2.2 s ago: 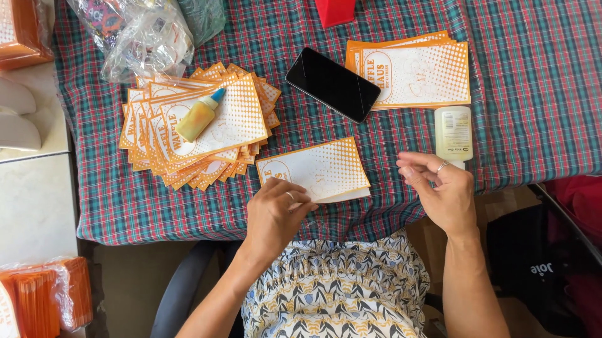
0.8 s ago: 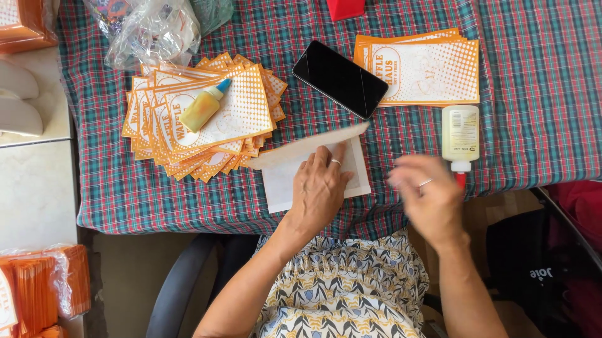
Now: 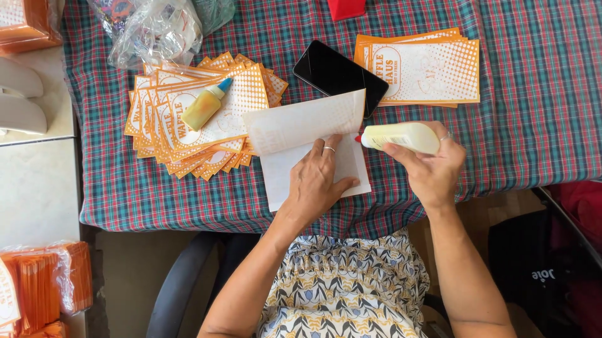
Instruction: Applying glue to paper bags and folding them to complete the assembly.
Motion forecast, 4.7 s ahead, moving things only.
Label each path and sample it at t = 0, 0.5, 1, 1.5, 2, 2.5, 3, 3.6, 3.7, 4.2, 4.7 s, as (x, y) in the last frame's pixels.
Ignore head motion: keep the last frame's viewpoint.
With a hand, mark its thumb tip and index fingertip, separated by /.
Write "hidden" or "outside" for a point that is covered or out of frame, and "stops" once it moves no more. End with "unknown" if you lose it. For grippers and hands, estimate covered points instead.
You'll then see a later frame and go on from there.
large glue bottle with red nozzle: (401, 138) (417, 135) (419, 140) (421, 144) (405, 147) (403, 135) (421, 180) (343, 197) (325, 201) (460, 145) (433, 137)
orange and white Waffle Haus paper bag: (310, 155) (312, 154) (311, 149) (312, 153) (312, 153) (313, 154) (311, 151) (311, 153) (311, 151) (315, 168) (310, 167)
left hand: (353, 182)/(337, 133) (354, 182)/(336, 134) (358, 182)/(340, 137) (356, 184)/(338, 137) (354, 183)/(336, 134) (353, 182)/(336, 133) (357, 178)/(338, 133) (331, 149)/(339, 157) (329, 146)/(336, 163) (340, 222)/(342, 216) (282, 207)/(286, 202)
right hand: (389, 147)/(409, 130) (404, 138)/(433, 127) unknown

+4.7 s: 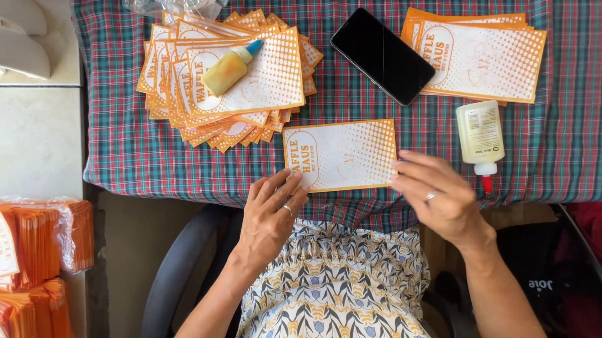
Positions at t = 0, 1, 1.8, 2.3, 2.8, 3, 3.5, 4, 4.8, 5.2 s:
small yellow glue bottle with blue cap: (229, 69) (229, 69) (229, 69) (229, 69) (179, 47) (152, 45) (232, 72) stops
orange and white Waffle Haus paper bag: (340, 156) (340, 154) (340, 156) (337, 158) (302, 59) (250, 76) stops
orange and white Waffle Haus paper bag: (481, 61) (481, 61) (481, 61) (481, 61) (481, 61) (481, 61) (478, 64) (435, 92) (350, 146) (356, 146)
left hand: (304, 194)/(308, 189) (304, 189)/(306, 185) (314, 158)/(322, 125) (288, 143)/(275, 129) (185, 68)/(143, 43) (167, 65)/(114, 44) (318, 132)/(320, 110) (317, 133)/(320, 121) (387, 182)/(391, 179) (352, 159)/(350, 148)
right hand: (396, 177)/(390, 180) (388, 176)/(384, 172) (392, 187)/(387, 126) (341, 205)/(340, 155) (335, 96)/(307, 71) (235, 136)/(248, 76) (512, 73)/(553, 62) unknown

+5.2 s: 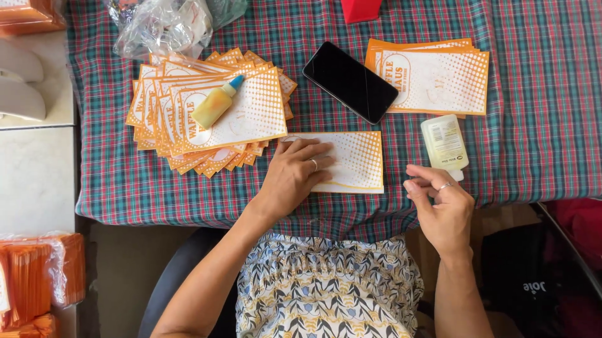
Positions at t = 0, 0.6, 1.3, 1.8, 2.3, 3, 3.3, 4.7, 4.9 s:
large glue bottle with red nozzle: (446, 148) (446, 148) (443, 145) (424, 146) (427, 161) (398, 188) (349, 194) (440, 151) (440, 151)
left hand: (331, 175)/(328, 165) (396, 239)/(387, 232) (364, 173)/(351, 132) (365, 181)/(353, 131) (366, 180)/(353, 131) (348, 160)/(347, 150) (352, 148)/(355, 155) (292, 191)/(295, 188) (293, 191)/(296, 187)
right hand: (409, 181)/(409, 168) (401, 167)/(377, 146) (430, 156)/(461, 130) (411, 151)/(435, 137) (417, 165)/(439, 152) (390, 195)/(410, 184) (346, 202)/(359, 192) (372, 184)/(364, 182) (371, 184)/(365, 184)

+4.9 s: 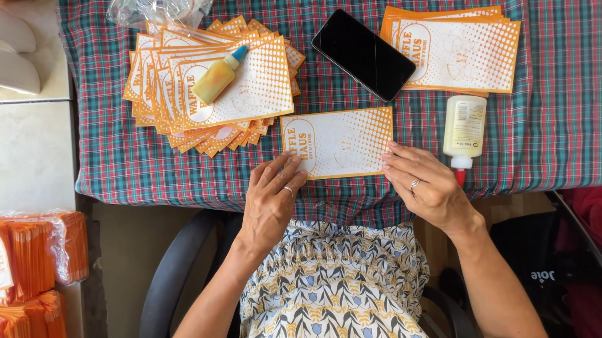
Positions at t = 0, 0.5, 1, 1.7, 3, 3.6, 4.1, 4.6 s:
small yellow glue bottle with blue cap: (217, 78) (217, 78) (217, 78) (217, 78) (166, 50) (217, 73) stops
orange and white Waffle Haus paper bag: (337, 143) (339, 144) (340, 149) (335, 149) (276, 102) (229, 82) stops
orange and white Waffle Haus paper bag: (457, 55) (457, 55) (457, 55) (457, 55) (457, 55) (457, 55) (514, 57) (348, 148)
left hand: (302, 176)/(306, 172) (305, 180)/(307, 176) (349, 153)/(345, 147) (302, 141)/(285, 144) (166, 67)/(126, 42) (221, 78)/(196, 58) (248, 102)/(242, 91) (338, 172)/(337, 146)
right hand: (387, 170)/(380, 170) (386, 168)/(384, 159) (392, 179)/(388, 121) (390, 177)/(384, 118) (310, 120)/(277, 109) (469, 57)/(532, 33) (528, 73)/(559, 58) (396, 142)/(405, 125)

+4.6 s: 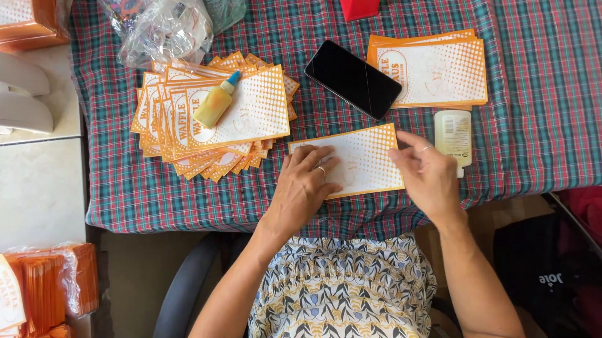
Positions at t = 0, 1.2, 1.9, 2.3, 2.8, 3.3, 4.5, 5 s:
large glue bottle with red nozzle: (453, 143) (453, 143) (460, 146) (439, 137) (449, 131) (578, 190) (442, 125) (453, 174)
orange and white Waffle Haus paper bag: (346, 162) (338, 159) (344, 159) (343, 147) stops
left hand: (339, 185)/(336, 161) (356, 180)/(348, 155) (365, 166)/(358, 151) (378, 173)/(365, 131) stops
right hand: (391, 154)/(398, 138) (396, 172)/(375, 165) (447, 156)/(467, 130) (427, 145)/(449, 132) (437, 138)/(465, 122) (580, 238)/(550, 229) (427, 129)/(449, 116) (444, 180)/(462, 172)

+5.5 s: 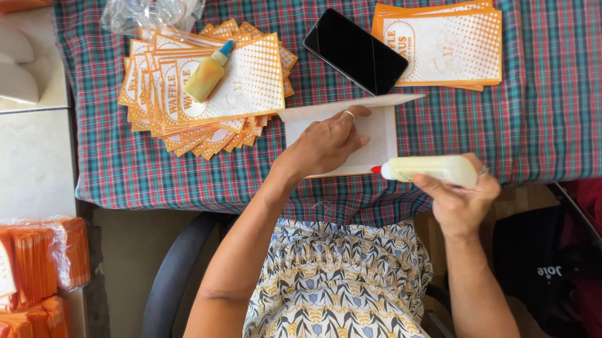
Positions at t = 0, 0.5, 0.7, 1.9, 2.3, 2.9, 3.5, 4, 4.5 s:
large glue bottle with red nozzle: (428, 170) (341, 171) (382, 156) (469, 122) stops
left hand: (365, 137)/(351, 133) (363, 121)/(368, 121) (354, 121)/(364, 128) (304, 177)/(310, 164) (307, 179)/(308, 160) (305, 175)/(304, 156) (309, 169)/(306, 152) (340, 139)/(346, 106) (291, 139)/(287, 139)
right hand: (417, 176)/(437, 172) (335, 180)/(347, 164) (374, 164)/(394, 138) (390, 168)/(385, 161) (390, 167)/(384, 161) (387, 168)/(386, 162) (391, 172)/(390, 111) (390, 172)/(387, 112) (375, 179)/(378, 118)

